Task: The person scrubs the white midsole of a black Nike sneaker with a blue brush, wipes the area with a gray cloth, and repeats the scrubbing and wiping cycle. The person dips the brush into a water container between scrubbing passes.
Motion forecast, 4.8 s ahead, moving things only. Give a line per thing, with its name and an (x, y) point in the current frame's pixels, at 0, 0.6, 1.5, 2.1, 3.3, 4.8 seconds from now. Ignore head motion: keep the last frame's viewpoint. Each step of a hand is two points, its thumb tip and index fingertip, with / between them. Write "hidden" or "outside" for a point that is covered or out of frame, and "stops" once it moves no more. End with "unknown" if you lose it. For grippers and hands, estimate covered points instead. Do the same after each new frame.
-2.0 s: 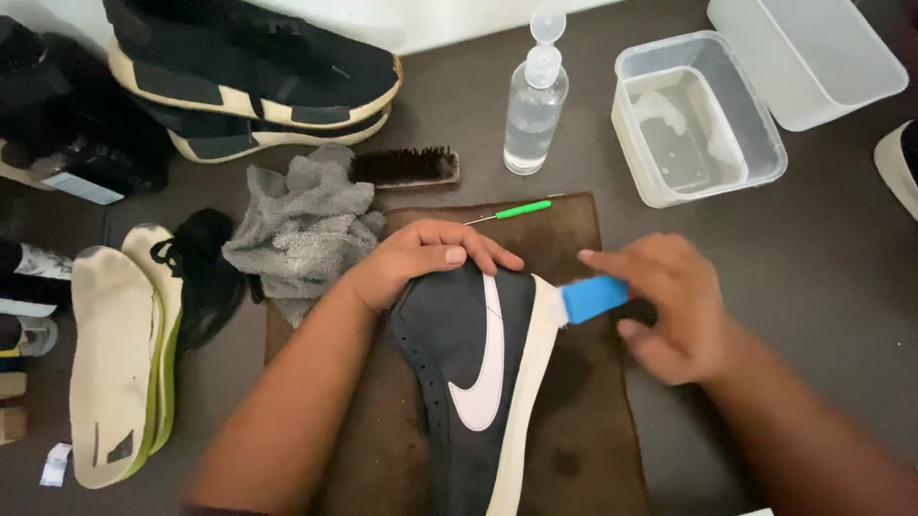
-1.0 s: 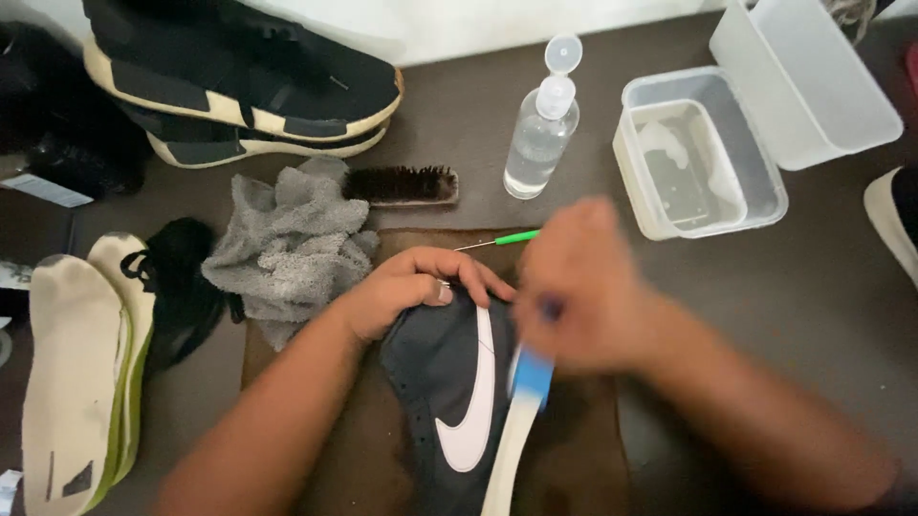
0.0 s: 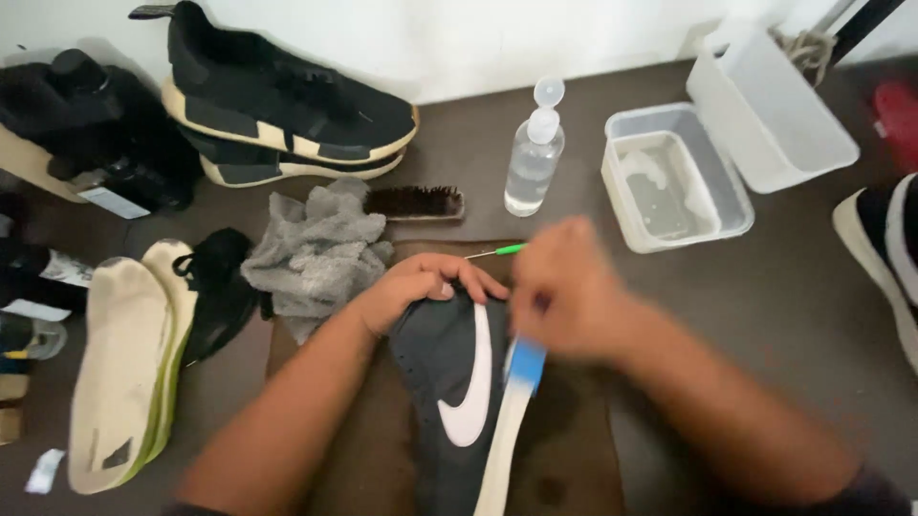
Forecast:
blue scrub brush with red grip: (532, 341) (546, 296) (530, 380) (525, 418) (559, 293) (524, 420)
right hand: (509, 294)/(538, 310) (537, 259)/(563, 266) (508, 339)/(537, 336) (478, 364)/(524, 373) (537, 249)/(575, 261) (490, 377)/(520, 382)

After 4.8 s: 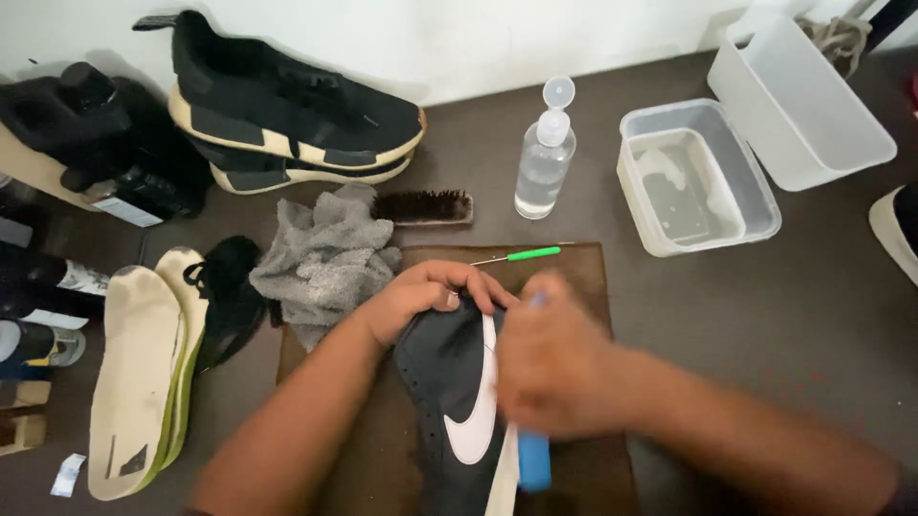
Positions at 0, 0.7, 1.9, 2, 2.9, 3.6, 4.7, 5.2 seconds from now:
blue scrub brush with red grip: (534, 436) (532, 471) (559, 324) (523, 444) (556, 330) (552, 344) (536, 426) (573, 298)
right hand: (498, 390)/(529, 396) (481, 419)/(530, 420) (567, 272)/(591, 287) (492, 384)/(531, 402) (550, 276)/(582, 293) (509, 326)/(548, 343) (496, 378)/(529, 388) (568, 247)/(598, 269)

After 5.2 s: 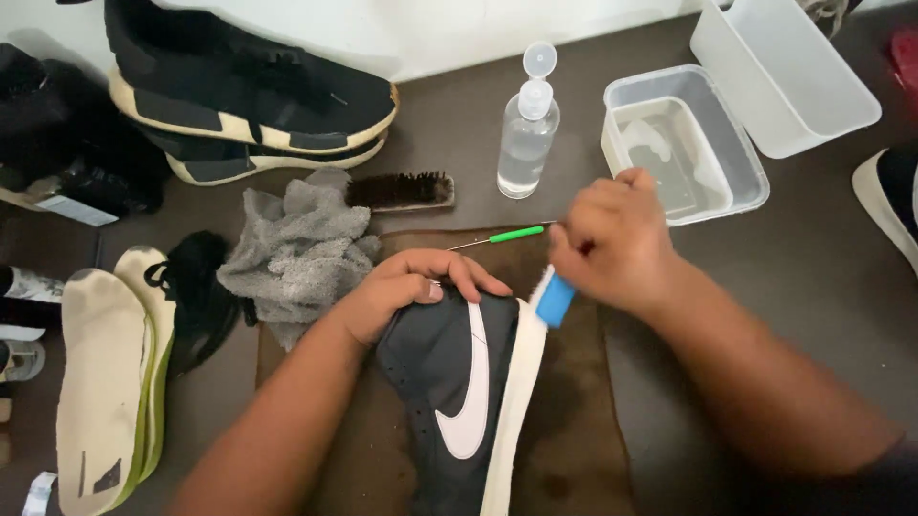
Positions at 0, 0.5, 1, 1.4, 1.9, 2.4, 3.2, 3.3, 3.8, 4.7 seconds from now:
blue scrub brush with red grip: (561, 282) (533, 408) (557, 303) (535, 378) (540, 363) (525, 407) (537, 331) (542, 300) (528, 415) (537, 342)
right hand: (554, 230)/(586, 252) (502, 350)/(530, 367) (544, 249)/(583, 271) (513, 333)/(540, 345) (516, 304)/(538, 326) (492, 363)/(524, 372) (509, 285)/(532, 309) (528, 248)/(561, 263) (489, 375)/(511, 382) (506, 297)/(541, 310)

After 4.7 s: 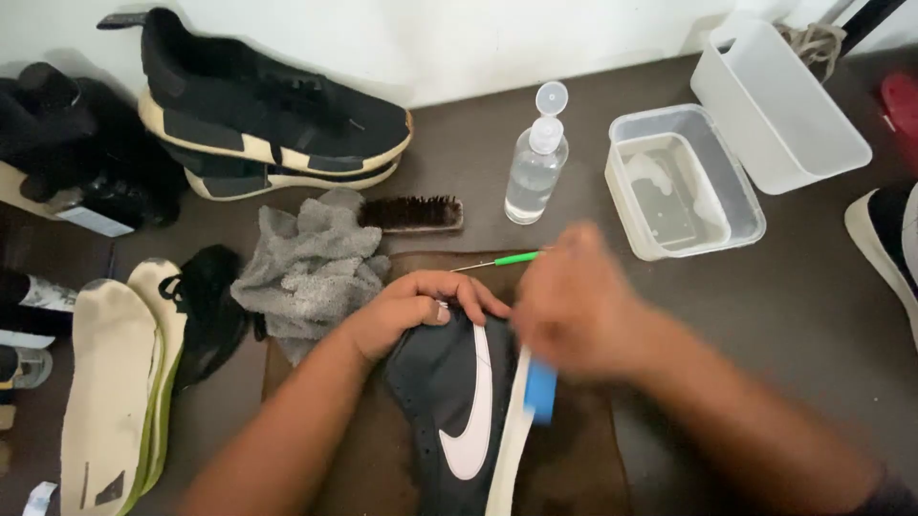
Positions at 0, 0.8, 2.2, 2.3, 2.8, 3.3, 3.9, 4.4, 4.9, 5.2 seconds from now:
blue scrub brush with red grip: (542, 365) (552, 330) (546, 337) (522, 449) (540, 326) (507, 480) (535, 368) (542, 388) (543, 385) (546, 380)
right hand: (514, 320)/(547, 335) (542, 285)/(565, 295) (534, 281)/(572, 296) (493, 387)/(524, 404) (535, 273)/(564, 288) (478, 405)/(514, 415) (524, 298)/(559, 315) (524, 325)/(552, 344) (536, 332)/(564, 349) (542, 320)/(562, 341)

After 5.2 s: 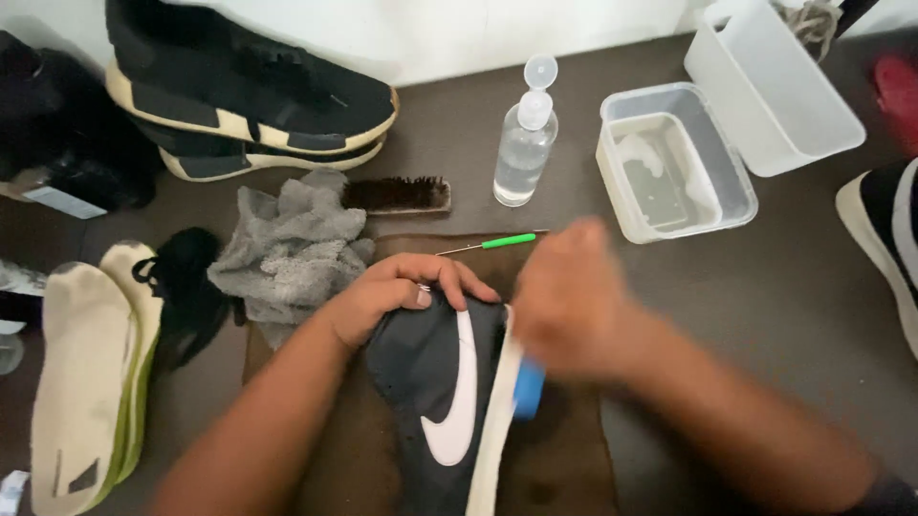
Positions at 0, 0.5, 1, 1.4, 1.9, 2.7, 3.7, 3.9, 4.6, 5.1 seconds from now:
black Nike sneaker: (440, 423) (449, 426) (448, 432) (458, 441) (452, 447) (441, 435) (441, 430) (428, 447) stops
blue scrub brush with red grip: (532, 365) (594, 373) (605, 356) (627, 351) (591, 304) (569, 347) stops
gray cloth: (291, 255) (291, 255) (291, 255) (291, 255) (291, 255) (291, 255) hidden hidden (529, 428) (533, 407)
left hand: (423, 302)/(461, 306) (425, 303)/(479, 286) (426, 301)/(477, 281) (432, 303)/(477, 282) (423, 309)/(462, 302) (437, 274)/(440, 285) (439, 295)/(451, 290) (440, 311)/(444, 310) (449, 283)/(425, 326) (453, 279)/(433, 310)
right hand: (531, 305)/(551, 326) (561, 310)/(567, 330) (587, 307)/(581, 298) (622, 292)/(607, 296) (599, 310)/(594, 291) (289, 319)/(253, 251) unknown

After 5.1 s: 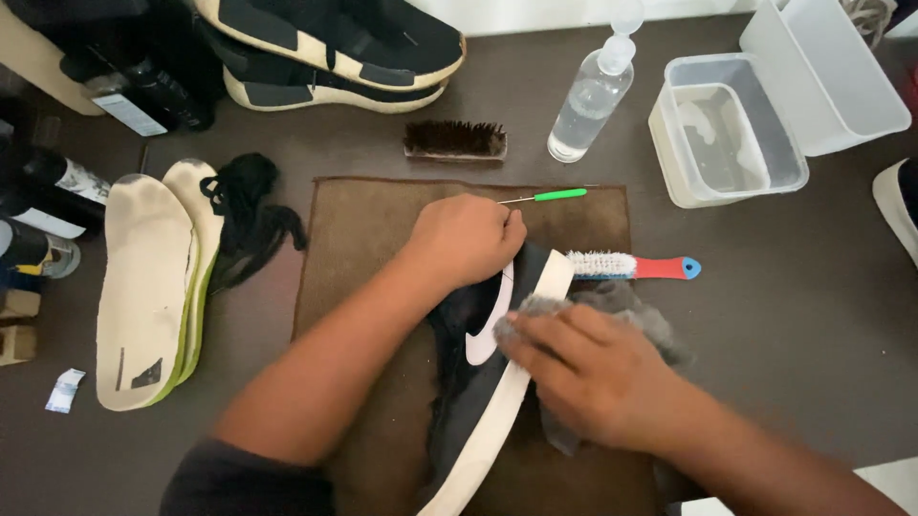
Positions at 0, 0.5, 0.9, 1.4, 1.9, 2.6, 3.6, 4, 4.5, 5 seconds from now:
gray cloth: (595, 330) (575, 383) (576, 331) (543, 394) (488, 466) (575, 325) (589, 366) (577, 340) (555, 424) (634, 153)
right hand: (536, 369)/(504, 341) (572, 420)/(534, 396) (575, 333)/(573, 243) (561, 420)/(518, 348) outside/(460, 468) (599, 320)/(578, 242) (618, 368)/(608, 331) (596, 326)/(564, 250) (570, 433)/(508, 389) (718, 71)/(740, 58)

